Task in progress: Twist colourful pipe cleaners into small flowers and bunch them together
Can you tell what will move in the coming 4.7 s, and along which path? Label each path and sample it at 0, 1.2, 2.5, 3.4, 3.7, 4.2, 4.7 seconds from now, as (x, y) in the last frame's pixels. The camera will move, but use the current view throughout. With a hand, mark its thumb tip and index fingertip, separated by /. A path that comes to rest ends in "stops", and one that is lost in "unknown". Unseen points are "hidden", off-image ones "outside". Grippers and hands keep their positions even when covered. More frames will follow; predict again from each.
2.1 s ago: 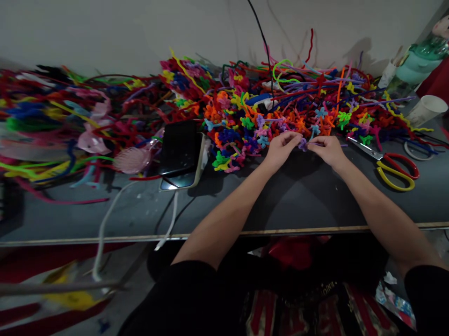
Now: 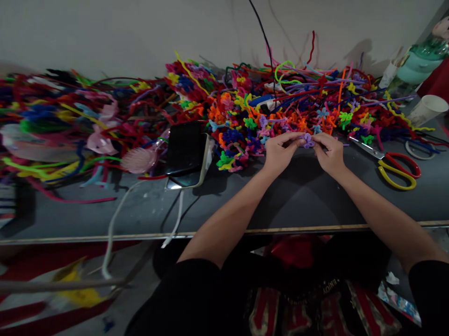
purple pipe cleaner flower: (308, 141) (312, 153) (309, 151) (306, 142) (312, 141) (312, 144) (313, 145)
left hand: (306, 139)/(305, 136) (308, 151)/(309, 150) (305, 148)/(304, 151) (304, 141)/(305, 141) (305, 143)/(308, 140) (310, 148)/(313, 136) (309, 148)/(310, 143)
right hand: (310, 140)/(303, 141) (310, 156)/(313, 160) (307, 151)/(307, 153) (307, 140)/(308, 146) (314, 136)/(318, 141) (309, 138)/(311, 141) (309, 133)/(312, 141)

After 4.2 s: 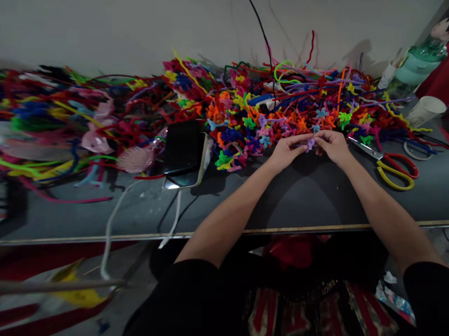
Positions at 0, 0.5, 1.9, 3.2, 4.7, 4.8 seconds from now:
left hand: (309, 148)/(312, 136) (308, 148)/(309, 143) (312, 146)/(308, 137) (307, 138)/(305, 139) stops

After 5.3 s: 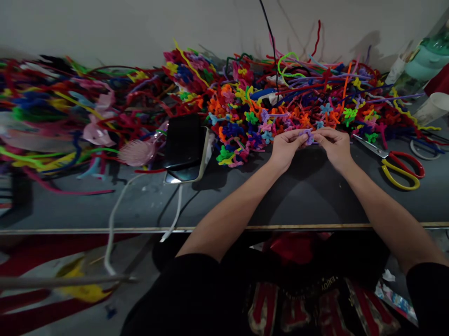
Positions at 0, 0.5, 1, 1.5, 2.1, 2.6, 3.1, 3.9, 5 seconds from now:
purple pipe cleaner flower: (309, 137) (313, 141) (308, 137) (312, 147) (311, 154) (313, 138) (313, 140) (309, 142) (308, 139)
left hand: (311, 134)/(309, 132) (315, 142)/(313, 137) (311, 141)/(309, 136) (316, 146)/(307, 140) (317, 156)/(297, 146) (314, 135)/(310, 140) (315, 140)/(312, 138) (310, 146)/(307, 146) (315, 137)/(309, 141)
right hand: (312, 135)/(309, 135) (312, 146)/(312, 142) (308, 143)/(309, 137) (312, 144)/(306, 140) (311, 148)/(307, 149) (316, 134)/(313, 134) (317, 136)/(311, 137) (307, 152)/(311, 144) (310, 139)/(307, 134)

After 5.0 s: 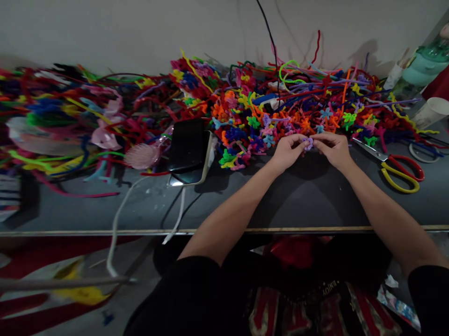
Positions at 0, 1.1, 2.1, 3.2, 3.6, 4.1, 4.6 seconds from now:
left hand: (315, 141)/(309, 145) (317, 145)/(311, 152) (310, 151)/(308, 155) (305, 144)/(306, 143) (306, 137)/(302, 134) (297, 141)/(305, 135) (308, 141)/(309, 143)
right hand: (311, 143)/(308, 138) (310, 142)/(311, 144) (307, 153)/(305, 143) (310, 144)/(308, 136) (307, 150)/(304, 149) (311, 142)/(311, 139) (311, 141)/(309, 139)

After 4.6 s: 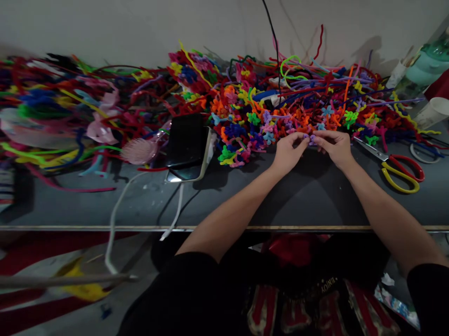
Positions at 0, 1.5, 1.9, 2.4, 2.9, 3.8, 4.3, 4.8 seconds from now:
left hand: (309, 139)/(310, 141) (313, 138)/(311, 135) (316, 145)/(312, 141) (309, 143)/(311, 136) (313, 137)/(314, 134) (318, 149)/(313, 150) (316, 137)/(314, 138) (315, 151)/(313, 148)
right hand: (312, 139)/(310, 137) (313, 143)/(310, 141) (314, 147)/(312, 145) (314, 144)/(311, 141) (310, 142)/(311, 139) (313, 146)/(311, 144) (316, 140)/(312, 138) (314, 153)/(313, 146)

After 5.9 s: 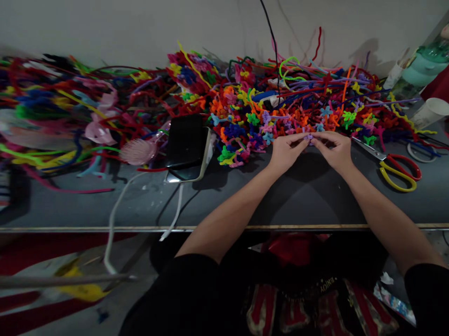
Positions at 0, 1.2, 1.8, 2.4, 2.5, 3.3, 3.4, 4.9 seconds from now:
left hand: (310, 139)/(311, 136) (311, 145)/(309, 148) (307, 140)/(309, 140) (310, 142)/(310, 142) (310, 143)/(310, 143) (306, 145)/(310, 144) (307, 146)/(310, 147) (303, 144)/(307, 140)
right hand: (310, 140)/(309, 138) (312, 144)/(309, 146) (312, 140)/(310, 143) (312, 140)/(312, 145) (313, 140)/(313, 147) (312, 144)/(307, 141) (312, 144)/(306, 143) (309, 136)/(309, 135)

